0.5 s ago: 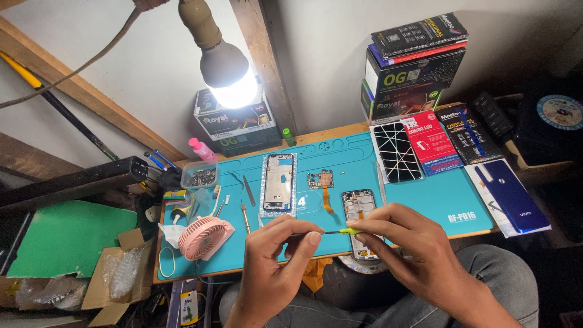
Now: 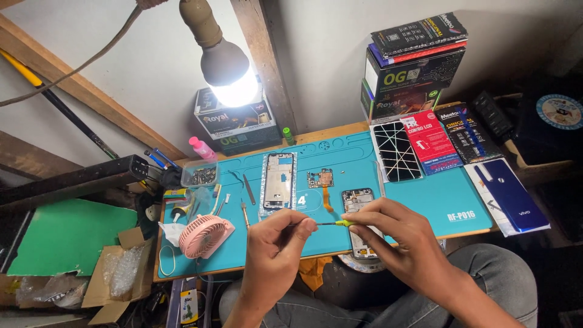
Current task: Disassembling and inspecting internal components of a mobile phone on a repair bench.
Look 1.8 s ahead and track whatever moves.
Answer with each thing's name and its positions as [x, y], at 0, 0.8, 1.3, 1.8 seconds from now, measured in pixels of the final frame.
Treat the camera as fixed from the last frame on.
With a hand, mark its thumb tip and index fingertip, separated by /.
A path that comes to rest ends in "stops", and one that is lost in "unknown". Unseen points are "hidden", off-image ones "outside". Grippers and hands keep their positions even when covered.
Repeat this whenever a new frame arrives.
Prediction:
small screwdriver with yellow-green handle: [343, 223] [341, 225] [339, 227] [366, 218]
left hand: [312, 222]/[317, 229] [318, 222]/[322, 230] [317, 222]/[322, 233] [315, 212]/[332, 221]
right hand: [353, 232]/[342, 217] [350, 234]/[341, 219] [347, 236]/[339, 219] [378, 228]/[364, 215]

